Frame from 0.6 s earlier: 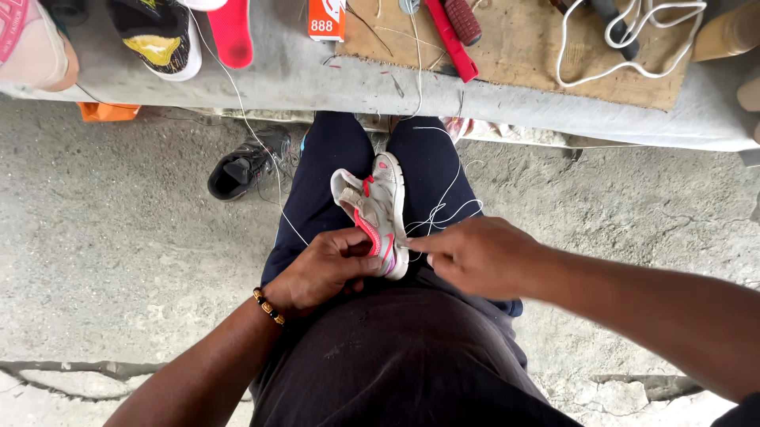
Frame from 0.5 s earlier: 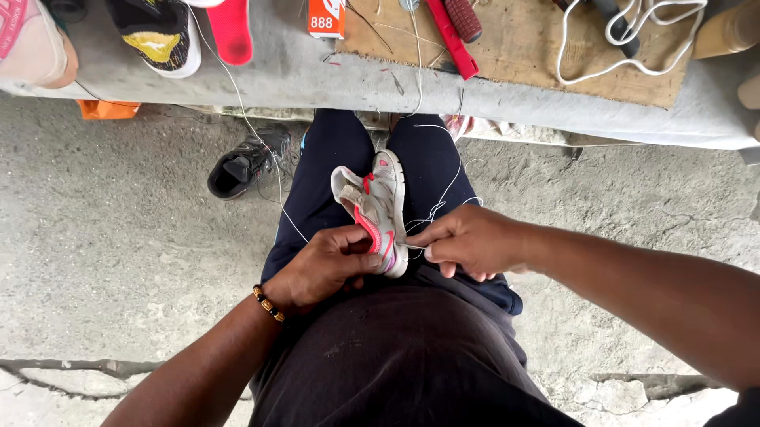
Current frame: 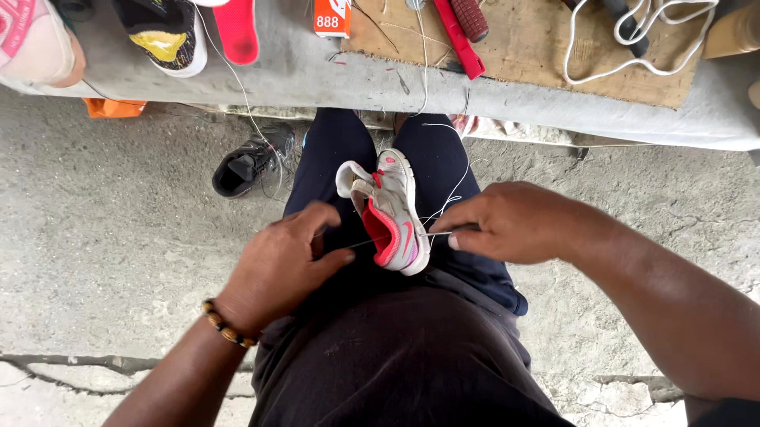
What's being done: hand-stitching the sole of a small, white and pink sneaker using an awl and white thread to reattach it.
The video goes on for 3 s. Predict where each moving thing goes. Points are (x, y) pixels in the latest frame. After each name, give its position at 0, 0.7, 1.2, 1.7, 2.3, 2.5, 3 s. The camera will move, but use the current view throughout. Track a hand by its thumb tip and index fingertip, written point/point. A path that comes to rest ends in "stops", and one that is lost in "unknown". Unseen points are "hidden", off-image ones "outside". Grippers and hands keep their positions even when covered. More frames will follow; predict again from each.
white stitching thread: (444, 209) (444, 201) (443, 206) (439, 211) (433, 213) (429, 220) (431, 219)
left hand: (350, 251)/(331, 231) (385, 245)/(402, 236) (379, 244)/(397, 237) (378, 245)/(389, 239) (297, 213)/(300, 204) (304, 213)/(306, 209) (312, 215)/(313, 213)
right hand: (456, 239)/(441, 237) (429, 253)/(433, 239) (415, 254)/(468, 252) (464, 236)/(452, 261) (448, 228)/(437, 223) (444, 232)/(429, 227) (455, 242)/(443, 245)

